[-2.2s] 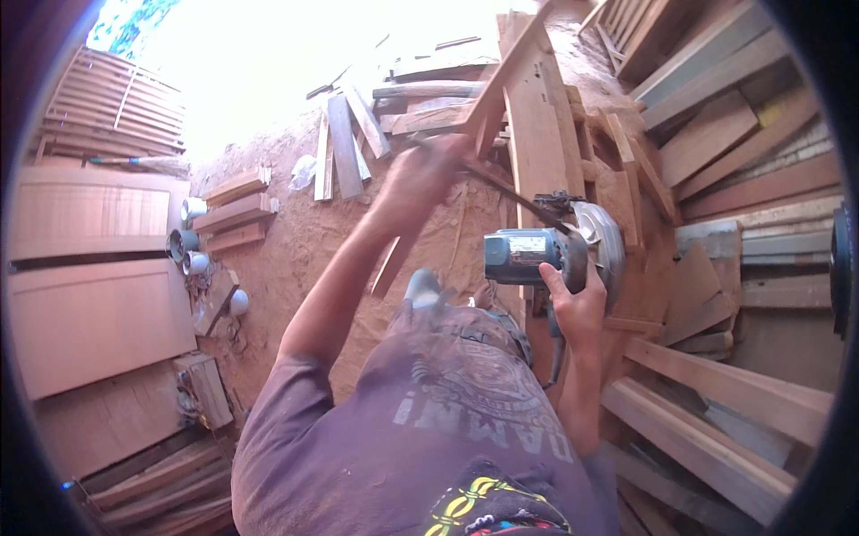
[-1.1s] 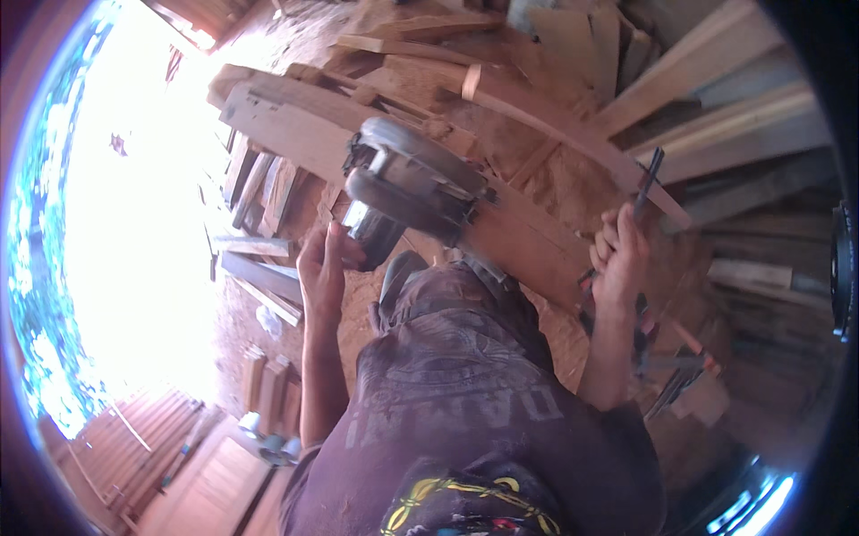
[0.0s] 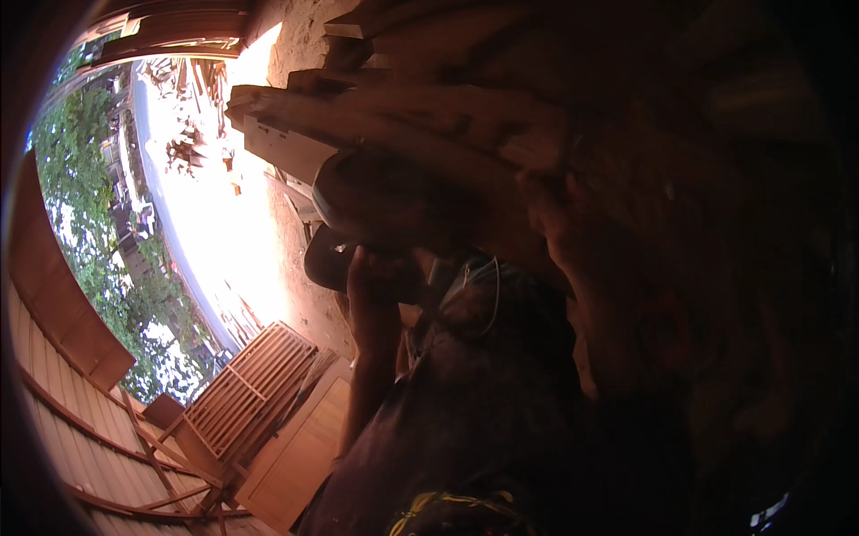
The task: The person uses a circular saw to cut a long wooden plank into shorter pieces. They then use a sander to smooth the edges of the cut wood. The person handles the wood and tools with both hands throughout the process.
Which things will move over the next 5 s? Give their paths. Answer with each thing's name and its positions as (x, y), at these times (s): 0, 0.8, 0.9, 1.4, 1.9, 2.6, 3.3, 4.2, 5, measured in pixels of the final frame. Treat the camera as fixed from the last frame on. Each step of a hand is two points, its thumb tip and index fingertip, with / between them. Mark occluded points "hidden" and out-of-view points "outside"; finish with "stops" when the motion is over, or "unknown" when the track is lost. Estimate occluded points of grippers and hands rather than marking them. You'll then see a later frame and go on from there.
blue and silver circular saw: (376, 221) (388, 225) (386, 227) (388, 236) (377, 237) (368, 246) (351, 272) (397, 231) (404, 225)
wooden saw guide with metal rod: (463, 150) (279, 107) (288, 132) (277, 157) (277, 157) (277, 157) (277, 157) (277, 157) (311, 134)
left hand: (370, 266)/(381, 254) (412, 264)/(388, 250) (413, 267)/(395, 255) (398, 280)/(408, 273) (393, 288)/(401, 281) (362, 305)/(363, 300) (350, 331)/(338, 322) (430, 302)/(384, 264) (324, 120)/(304, 126)
right hand: (524, 178)/(522, 186) (288, 133)/(312, 144) (293, 153)/(316, 143) (356, 169)/(338, 150) (437, 243)/(413, 228) (320, 182)/(334, 172) (389, 167)/(386, 157) (391, 329)/(362, 294) (412, 256)/(421, 235)

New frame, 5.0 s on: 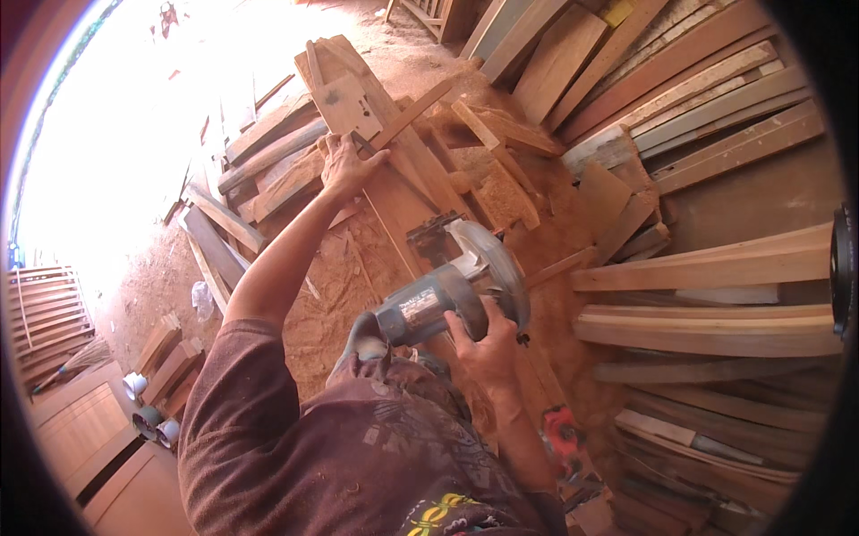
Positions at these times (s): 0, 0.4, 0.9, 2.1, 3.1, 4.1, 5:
blue and silver circular saw: (459, 288) (458, 287) (449, 280) (360, 349) (367, 328) (408, 375) (461, 396)
wooden saw guide with metal rod: (362, 151) (261, 228) (257, 371) (264, 343) (280, 323) (350, 326) (400, 329)
left hand: (387, 155)/(351, 136) (261, 221)/(268, 224) (261, 368)/(258, 362) (264, 340)/(271, 331) (279, 320)/(287, 316) (358, 322)/(362, 317) (431, 339)/(407, 323)
right hand: (453, 313)/(464, 301) (451, 312)/(462, 297) (436, 289)/(442, 280) (376, 371)/(379, 350) (373, 358)/(380, 338) (396, 417)/(404, 395) (443, 434)/(453, 414)

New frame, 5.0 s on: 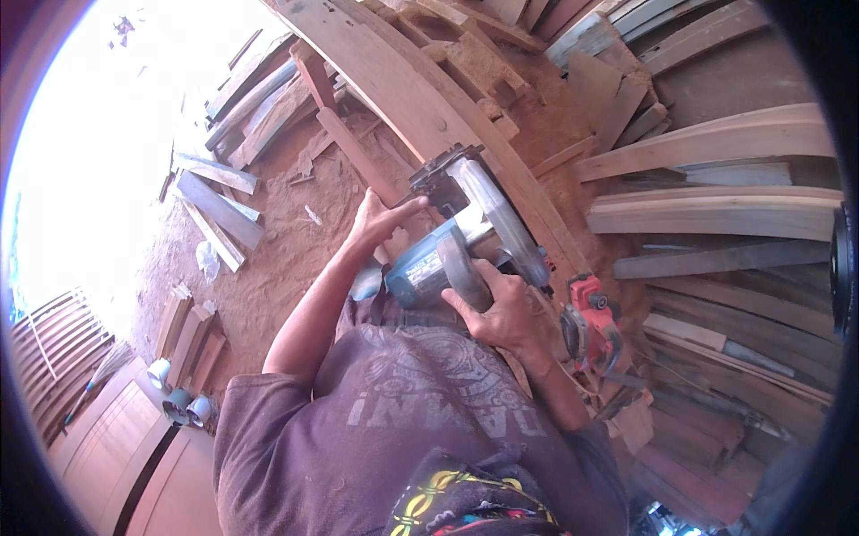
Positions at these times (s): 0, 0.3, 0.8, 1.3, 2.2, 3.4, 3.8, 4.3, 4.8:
blue and silver circular saw: (463, 244) (490, 244) (522, 231) (528, 235) (509, 211) (516, 241) (514, 238) stops
wooden saw guide with metal rod: (392, 198) (411, 202) (425, 199) (432, 209) (417, 169) (432, 201) (428, 201) stops
left hand: (425, 202)/(401, 199) (448, 210)/(424, 214) (455, 206)/(437, 203) (460, 227)/(431, 199) (443, 223)/(474, 201) (452, 205)/(435, 187) (445, 201)/(430, 188) (441, 203)/(426, 189) (437, 202)/(431, 187)
right hand: (449, 295)/(458, 268) (479, 285)/(486, 262) (518, 270)/(522, 252) (523, 269)/(525, 252) (503, 263)/(509, 236) (513, 269)/(518, 256) (512, 268)/(515, 252) stops

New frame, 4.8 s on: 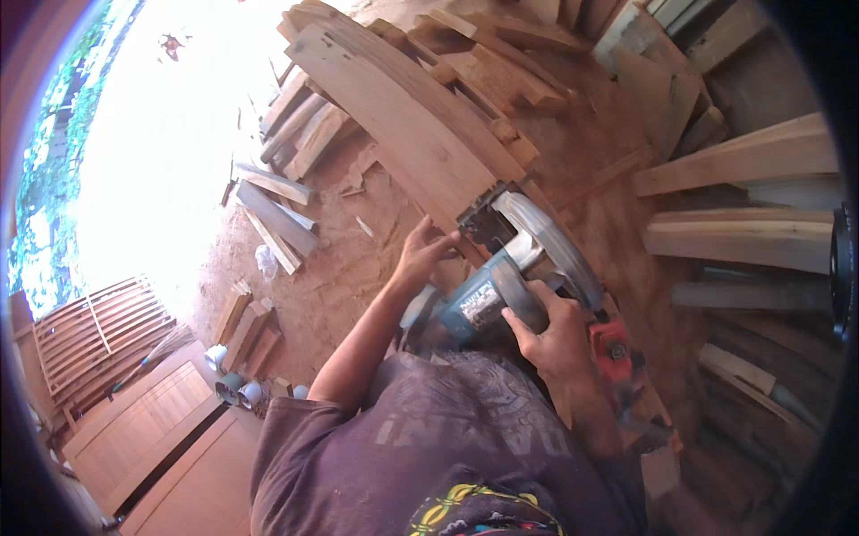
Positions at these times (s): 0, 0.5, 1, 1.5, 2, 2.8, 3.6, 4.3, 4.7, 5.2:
blue and silver circular saw: (517, 275) (518, 274) (515, 274) (515, 272) (517, 273) (518, 267) (516, 260) (510, 267) (504, 259) (504, 259)
wooden saw guide with metal rod: (443, 228) (444, 233) (446, 228) (443, 226) (444, 228) (439, 213) (439, 205) (445, 219) (442, 213) (438, 212)
left hand: (456, 232)/(455, 215) (455, 235)/(454, 215) (456, 235)/(433, 215) (455, 232)/(442, 210) (452, 231)/(438, 212) (474, 231)/(466, 220) (486, 226)/(471, 211) (456, 216)/(453, 206) (452, 210)/(449, 200) (449, 208)/(446, 197)
right hand: (513, 312)/(519, 292) (508, 316)/(515, 296) (510, 315)/(518, 295) (505, 311)/(516, 292) (505, 311)/(515, 292) (514, 304)/(528, 286) (516, 289)/(519, 279) (515, 283)/(526, 302) (507, 275)/(520, 296) (502, 274)/(516, 293)

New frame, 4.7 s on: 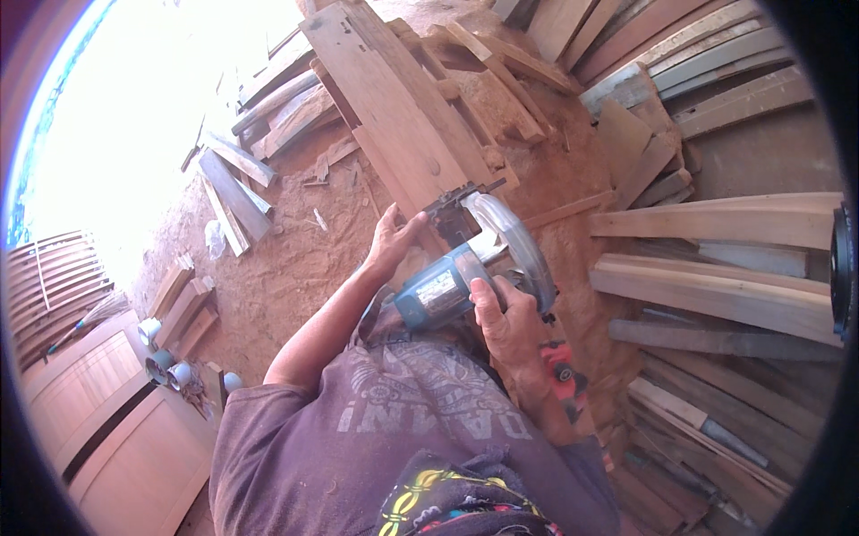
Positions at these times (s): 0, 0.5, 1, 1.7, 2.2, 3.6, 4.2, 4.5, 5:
wooden saw guide with metal rod: (411, 216) (407, 213) (406, 217) (409, 214) (410, 212) (410, 197) (405, 196) stops
left hand: (421, 213)/(419, 205) (420, 212)/(416, 201) (419, 212)/(417, 204) (420, 211)/(417, 200) (420, 209)/(417, 197) (426, 198)/(417, 184) (418, 195)/(411, 180) stops
right hand: (476, 280)/(481, 302) (470, 278)/(477, 299) (468, 286)/(473, 296) (468, 287)/(472, 294) (472, 284)/(478, 303) (479, 269)/(476, 285) (469, 270)/(473, 285) (465, 274)/(468, 283) (459, 277)/(465, 283)

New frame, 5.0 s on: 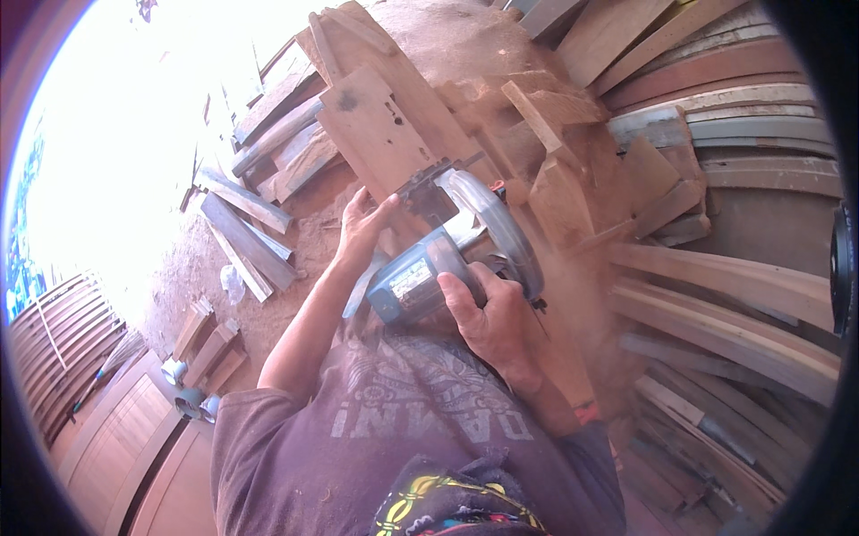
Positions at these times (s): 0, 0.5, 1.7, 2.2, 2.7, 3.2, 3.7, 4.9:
blue and silver circular saw: (451, 249) (447, 245) (445, 242) (446, 242) (437, 237) (433, 239) (429, 248) (416, 162)
wooden saw guide with metal rod: (383, 202) (378, 197) (375, 185) (374, 178) (361, 168) (351, 162) (363, 170) (326, 107)
left hand: (395, 196)/(388, 184) (391, 192)/(384, 179) (389, 183)/(384, 167) (389, 179)/(384, 160) (373, 168)/(373, 154) (363, 162)/(366, 155) (369, 171)/(379, 170) (345, 123)/(352, 126)
right hand: (440, 277)/(456, 286) (440, 270)/(454, 283) (437, 260)/(447, 272) (435, 256)/(446, 271) (417, 254)/(432, 262) (404, 253)/(429, 253) (408, 249)/(423, 255) (323, 159)/(380, 195)

